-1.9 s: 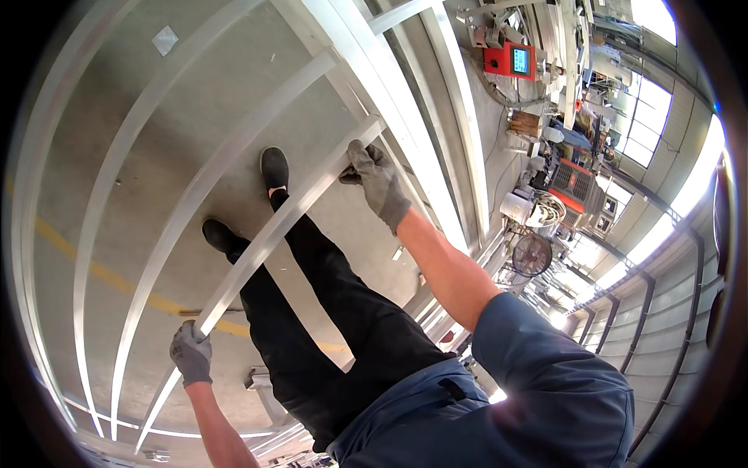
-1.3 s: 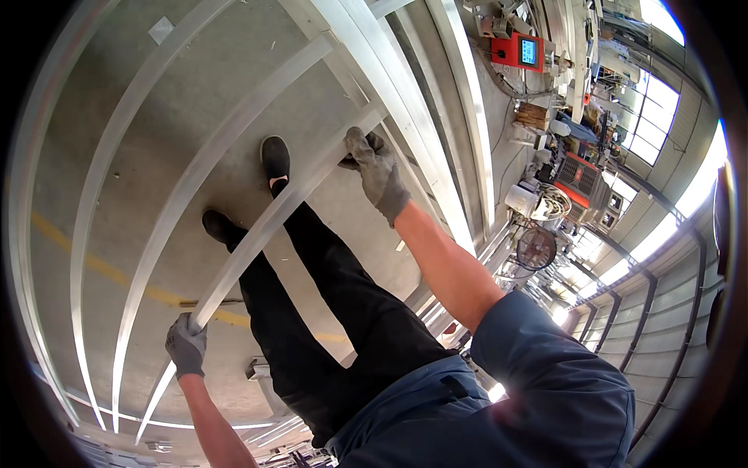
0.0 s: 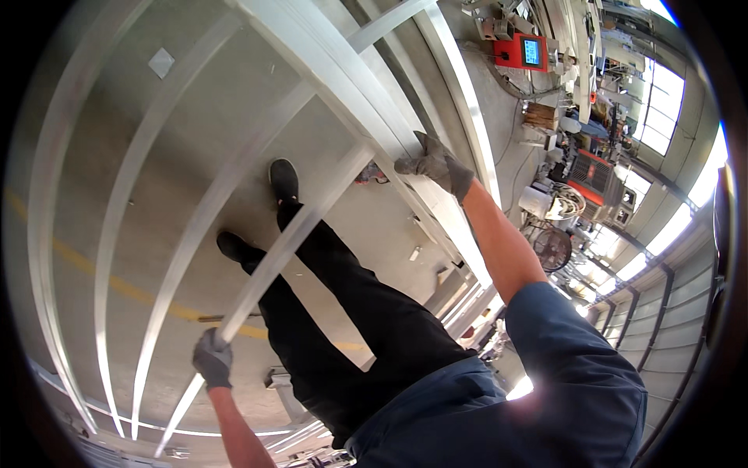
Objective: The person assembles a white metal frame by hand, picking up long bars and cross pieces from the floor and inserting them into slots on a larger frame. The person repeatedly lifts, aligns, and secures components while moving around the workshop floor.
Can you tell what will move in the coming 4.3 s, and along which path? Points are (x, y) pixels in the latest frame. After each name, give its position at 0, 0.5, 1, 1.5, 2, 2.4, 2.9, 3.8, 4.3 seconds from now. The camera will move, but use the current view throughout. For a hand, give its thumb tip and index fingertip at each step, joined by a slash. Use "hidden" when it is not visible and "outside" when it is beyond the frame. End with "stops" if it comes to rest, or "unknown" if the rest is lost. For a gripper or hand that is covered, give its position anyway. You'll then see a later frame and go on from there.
thin white square metal bar: (254, 289) (257, 264) (266, 272) (295, 252) (333, 206) (351, 186) (291, 173) (390, 164) (390, 164)
wide slotted metal rail: (403, 152) (429, 165) (428, 170) (418, 160) (413, 144) (443, 167) (477, 227) (492, 275) (483, 267)
left hand: (224, 343)/(214, 330) (211, 335)/(201, 323) (221, 332)/(214, 320) (248, 314)/(236, 302) (286, 256)/(272, 243) (292, 240)/(276, 236) (268, 185)/(254, 168) (467, 276)/(489, 261) (452, 272)/(480, 256)
right hand: (393, 167)/(397, 134) (391, 164)/(396, 133) (391, 170)/(402, 138) (404, 158)/(394, 153) (400, 154)/(392, 150) (389, 159)/(381, 150) (425, 199)/(445, 176) (436, 332)/(446, 337) (440, 325)/(450, 331)

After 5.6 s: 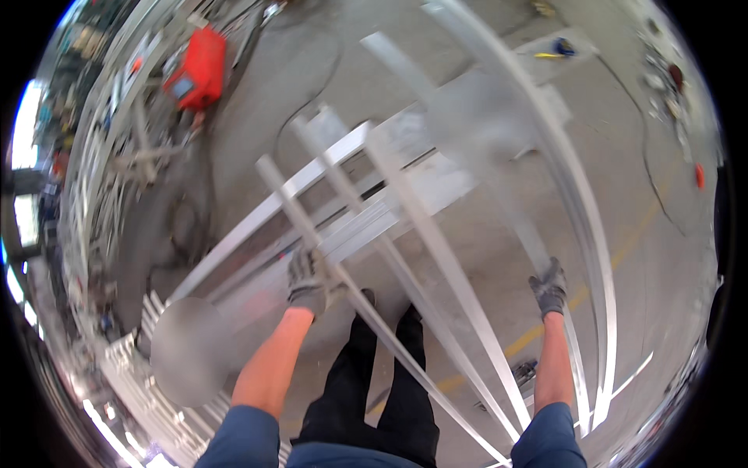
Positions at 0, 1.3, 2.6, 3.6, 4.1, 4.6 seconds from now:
wide slotted metal rail: (275, 287) (256, 312) (256, 312) (256, 312) (256, 312) (249, 300)
thin white square metal bar: (520, 228) (323, 395) (363, 381) (367, 372) (369, 368) (370, 351)
thin white square metal bar: (527, 225) (319, 399) (307, 377) stops
left hand: (345, 289)/(315, 244) (188, 259)/(195, 243) (304, 327)/(308, 310) (293, 310)/(310, 298) (292, 303)/(306, 290) (273, 287)/(252, 259)
right hand: (534, 278)/(556, 256) (357, 421)/(363, 412) (421, 437)/(426, 432) (427, 430)/(431, 424) (433, 427)/(439, 418) (438, 423)/(442, 415)

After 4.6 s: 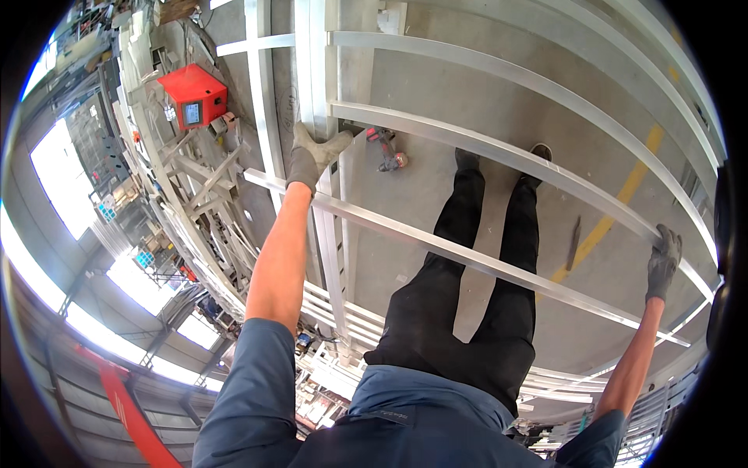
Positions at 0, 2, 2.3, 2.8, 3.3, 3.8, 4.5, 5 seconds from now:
wide slotted metal rail: (318, 164) (323, 149) (329, 145) (324, 150) (325, 147) (334, 148) (310, 173) (310, 173)
thin white square metal bar: (538, 168) (533, 166) (535, 172) (534, 170) (493, 150) (477, 142) stops
thin white square metal bar: (485, 263) (485, 263) (485, 263) (485, 263) (485, 263) (485, 263) (524, 247) (529, 248)
left hand: (352, 137)/(314, 130) (339, 141)/(340, 131) (342, 139)/(342, 129) (346, 139)/(346, 131) (341, 133)/(347, 126) (349, 130)/(353, 126) (316, 176)/(275, 162) (376, 191)/(316, 179)
right hand: (661, 244)/(662, 226) (638, 230)/(633, 208) (628, 230)/(622, 211) (625, 223)/(617, 205) (574, 193)/(562, 170) (472, 225)/(471, 192) (579, 286)/(579, 275) (590, 293)/(591, 282)

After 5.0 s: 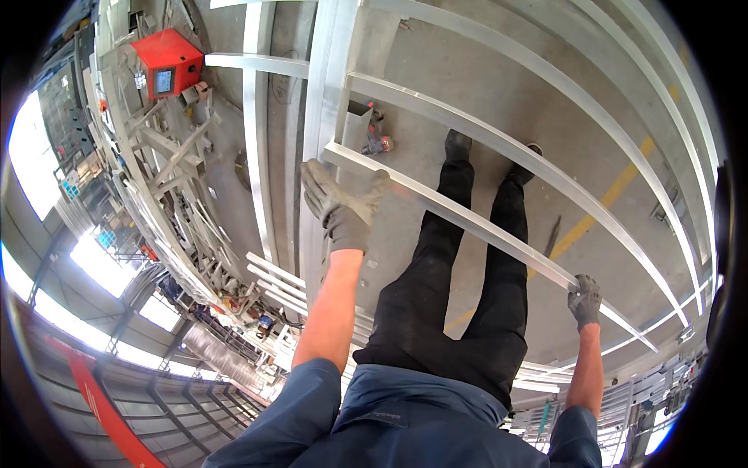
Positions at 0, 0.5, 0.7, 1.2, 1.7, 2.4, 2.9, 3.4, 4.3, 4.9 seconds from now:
wide slotted metal rail: (319, 146) (319, 146) (319, 146) (318, 161) (320, 155) (315, 156) (317, 152) (316, 153) (318, 148) (304, 140)
thin white square metal bar: (505, 241) (509, 237) (508, 238) (515, 228) (515, 227) (517, 220) (518, 223) (513, 222) (515, 222) (499, 212)
left hand: (379, 177)/(312, 159) (392, 170)/(374, 173) (380, 164)/(374, 170) (326, 163)/(313, 155) (330, 161)/(338, 156) (334, 164)/(338, 158) (337, 162)/(339, 152) (335, 164)/(338, 155) (328, 160)/(336, 154) (340, 173)/(349, 158)
right hand: (575, 292)/(577, 282) (578, 289)/(580, 278) (575, 285)/(576, 274) (589, 272)/(588, 256) (591, 273)/(591, 261) (596, 271)/(593, 256) (594, 271)/(591, 259) (592, 273)/(590, 258) (576, 257)/(575, 240) (509, 227)/(511, 212)

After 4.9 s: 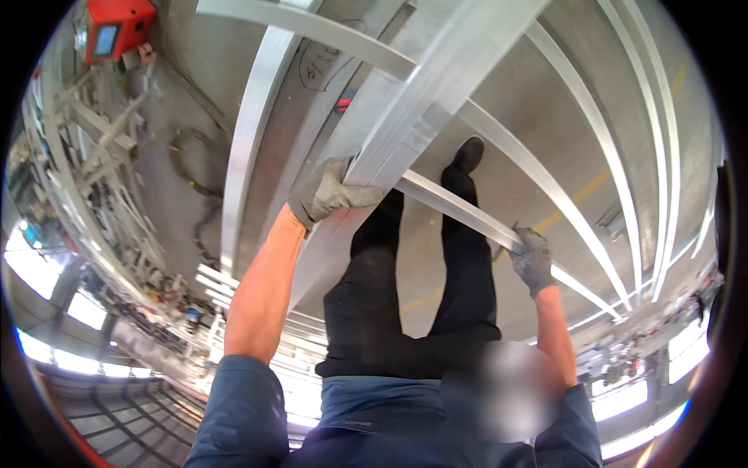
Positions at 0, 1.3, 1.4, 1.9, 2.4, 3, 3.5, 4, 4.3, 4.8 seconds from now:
wide slotted metal rail: (380, 164) (435, 191) (432, 189) (421, 182) (417, 185) (405, 182) (403, 159) (299, 203) (336, 242) (294, 395)
thin white square metal bar: (491, 228) (504, 235) (502, 233) (490, 230) (469, 214) (454, 206) (458, 205) (593, 358) (532, 399) (532, 399)
left hand: (379, 197)/(379, 175) (393, 197)/(395, 182) (392, 201)/(393, 184) (392, 195)/(391, 176) (389, 199)/(386, 175) (393, 198)/(384, 165) (396, 196)/(383, 165) (302, 182)/(279, 168) (337, 206)/(319, 187) (429, 155)/(422, 142)
right hand: (511, 247)/(514, 234) (512, 249)/(516, 239) (513, 248)/(516, 237) (502, 250)/(509, 238) (489, 236)/(496, 224) (488, 238)/(503, 208) (498, 239)/(498, 221) (500, 305)/(516, 280) (499, 334)/(503, 326) (403, 356)/(405, 344)

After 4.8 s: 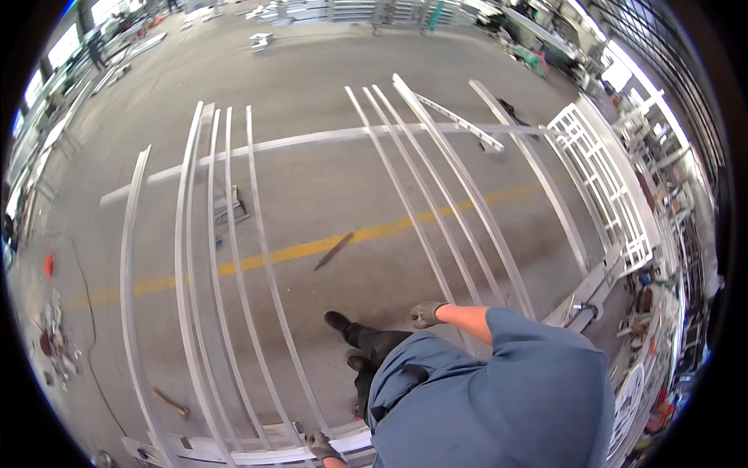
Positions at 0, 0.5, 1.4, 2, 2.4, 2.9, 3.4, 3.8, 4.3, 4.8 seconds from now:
left hand: (316, 427)/(315, 431) (318, 398)/(316, 402) (345, 372)/(339, 378) (293, 318)/(287, 319) (330, 315)/(328, 313) (356, 340)/(348, 340) (356, 353)/(343, 352) (330, 363)/(321, 363) (312, 333)/(305, 331) (322, 321)/(316, 321)
right hand: (415, 325)/(413, 319) (440, 325)/(439, 320) (475, 302)/(475, 298) (428, 409)/(424, 412) (450, 365)/(448, 365) (450, 408)/(446, 413) (472, 378)/(469, 379) (466, 361)/(464, 359) (443, 390)/(441, 390) (437, 389)/(433, 390)

